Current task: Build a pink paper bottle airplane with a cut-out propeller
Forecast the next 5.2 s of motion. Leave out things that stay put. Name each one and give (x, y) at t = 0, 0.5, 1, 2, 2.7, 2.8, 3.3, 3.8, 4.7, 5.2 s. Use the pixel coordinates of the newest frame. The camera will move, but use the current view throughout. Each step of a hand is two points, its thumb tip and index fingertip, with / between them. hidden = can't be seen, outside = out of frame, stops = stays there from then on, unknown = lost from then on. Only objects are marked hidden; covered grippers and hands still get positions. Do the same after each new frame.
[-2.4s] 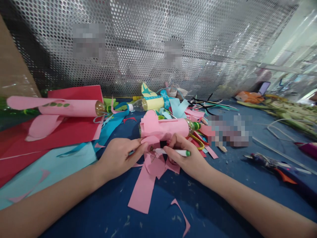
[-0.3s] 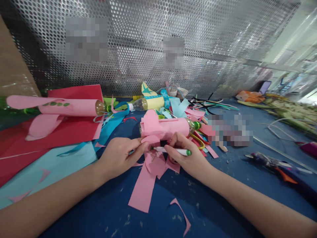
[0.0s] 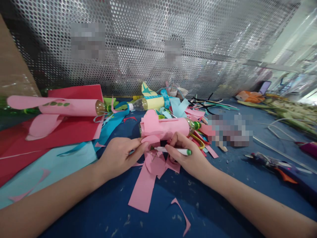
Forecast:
right hand: (166, 147)/(174, 150) (165, 148)/(175, 153) (163, 148)/(172, 153) (160, 150)/(172, 152) (162, 147)/(172, 152) stops

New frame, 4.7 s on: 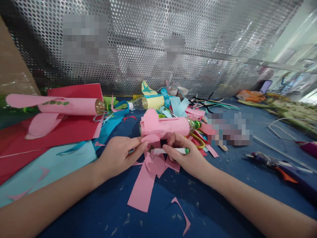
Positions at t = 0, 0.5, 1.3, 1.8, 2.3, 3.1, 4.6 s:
white marker with green end: (171, 151) (171, 151) (177, 146) (172, 149) stops
right hand: (163, 146)/(172, 150) (163, 145)/(172, 150) (170, 139)/(178, 146) (165, 143)/(174, 148) stops

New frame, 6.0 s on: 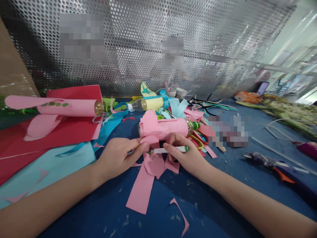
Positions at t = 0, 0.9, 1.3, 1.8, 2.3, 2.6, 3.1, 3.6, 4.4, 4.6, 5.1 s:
right hand: (163, 144)/(171, 149) (165, 142)/(174, 148) (165, 143)/(174, 148) (166, 142)/(175, 147) (167, 142)/(175, 146) (168, 143)/(177, 147) (170, 142)/(178, 147) (164, 144)/(173, 148) stops

